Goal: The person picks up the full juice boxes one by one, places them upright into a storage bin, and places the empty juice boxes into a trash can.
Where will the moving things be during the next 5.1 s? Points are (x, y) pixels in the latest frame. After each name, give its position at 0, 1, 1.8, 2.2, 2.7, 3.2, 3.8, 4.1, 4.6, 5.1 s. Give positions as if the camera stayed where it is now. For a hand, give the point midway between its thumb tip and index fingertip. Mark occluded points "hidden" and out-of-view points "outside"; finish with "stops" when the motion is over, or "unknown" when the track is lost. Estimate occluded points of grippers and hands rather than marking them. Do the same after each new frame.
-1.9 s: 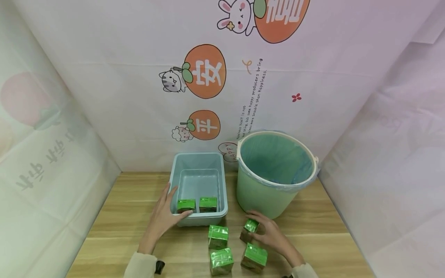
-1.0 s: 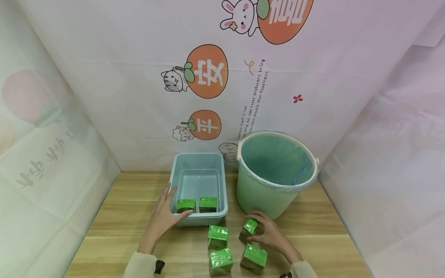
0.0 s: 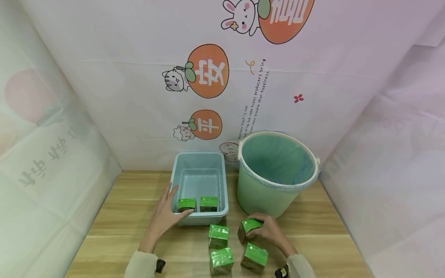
green juice box: (250, 229) (249, 214) (233, 194) (216, 190) (200, 186) (193, 182) (189, 187) (187, 188) stops
right hand: (250, 227) (248, 210) (230, 189) (216, 184) (199, 181) (192, 176) (189, 184) (188, 187) (188, 190) (189, 191)

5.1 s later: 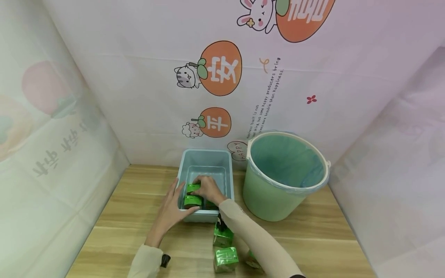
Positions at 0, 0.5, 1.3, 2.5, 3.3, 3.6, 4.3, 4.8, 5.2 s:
green juice box: (251, 261) (251, 261) (251, 261) (251, 261) (251, 261) (251, 261) (251, 261) (265, 258) (266, 258)
right hand: (196, 189) (196, 190) (199, 185) (217, 209) (231, 230) (236, 231) (245, 240) (252, 248) (257, 251)

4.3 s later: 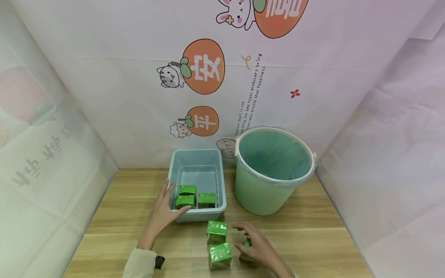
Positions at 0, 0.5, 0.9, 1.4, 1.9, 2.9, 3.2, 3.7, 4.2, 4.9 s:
green juice box: (248, 251) (251, 250) (252, 250) (253, 250) (257, 244) (248, 199) (231, 183) (218, 177) (211, 175) (206, 178)
right hand: (236, 235) (243, 243) (249, 246) (252, 248) (256, 241) (245, 194) (230, 178) (215, 171) (209, 169) (206, 173)

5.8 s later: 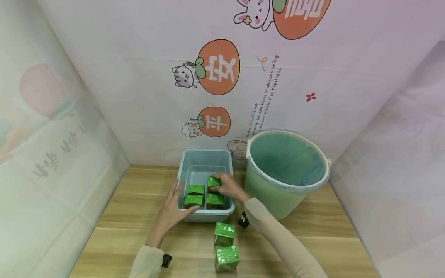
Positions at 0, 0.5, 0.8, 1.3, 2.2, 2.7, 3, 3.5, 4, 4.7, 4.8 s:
right hand: (214, 183) (215, 186) (215, 186) (215, 187) (213, 188) (214, 187) (214, 188) (216, 193) (218, 204) (222, 217) (223, 219)

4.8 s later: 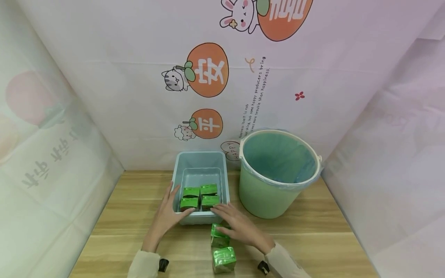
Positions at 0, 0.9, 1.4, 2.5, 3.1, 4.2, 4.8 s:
right hand: (218, 219) (224, 231) (230, 232) (288, 215) (315, 202) (314, 167) (313, 167)

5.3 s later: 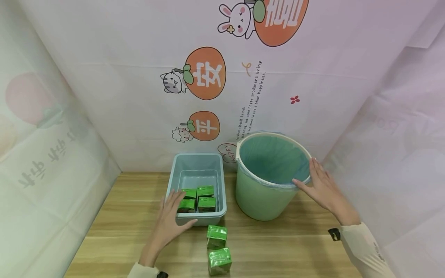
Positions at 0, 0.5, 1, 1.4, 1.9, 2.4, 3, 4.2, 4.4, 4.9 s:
green juice box: (220, 261) (220, 261) (220, 261) (220, 261) (221, 262) (224, 259) (226, 215) (258, 169) (253, 169) hidden
left hand: (195, 206) (213, 226) (221, 248) (224, 255) (224, 257) (225, 249) (225, 205) (264, 130) (258, 137) (252, 148)

